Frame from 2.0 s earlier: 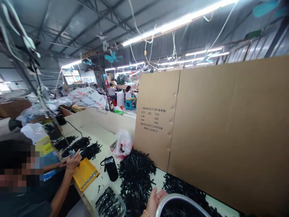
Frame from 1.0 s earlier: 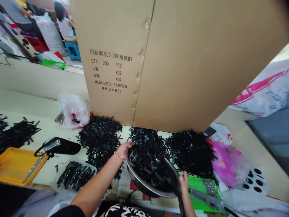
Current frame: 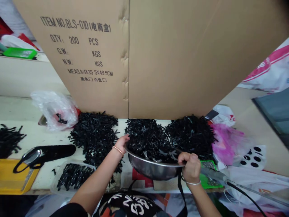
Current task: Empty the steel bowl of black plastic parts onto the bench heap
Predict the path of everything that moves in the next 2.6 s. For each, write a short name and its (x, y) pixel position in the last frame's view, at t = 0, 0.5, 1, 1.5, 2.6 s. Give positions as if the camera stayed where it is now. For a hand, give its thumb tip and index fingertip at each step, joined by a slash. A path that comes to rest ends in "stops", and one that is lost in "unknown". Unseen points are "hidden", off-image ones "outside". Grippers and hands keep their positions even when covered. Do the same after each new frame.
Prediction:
steel bowl: (154, 162) (155, 159) (156, 160) (152, 152) (153, 145)
bunch of black plastic parts: (153, 148) (150, 141) (149, 142) (144, 135) (136, 130)
left hand: (129, 139)/(129, 134) (131, 126)/(129, 123) (136, 130)/(132, 124) (133, 127)/(131, 123) (134, 130)/(133, 126)
right hand: (192, 156)/(180, 166) (188, 141)/(178, 155) (185, 136)/(179, 152) (172, 120)/(172, 139) (153, 117)/(165, 130)

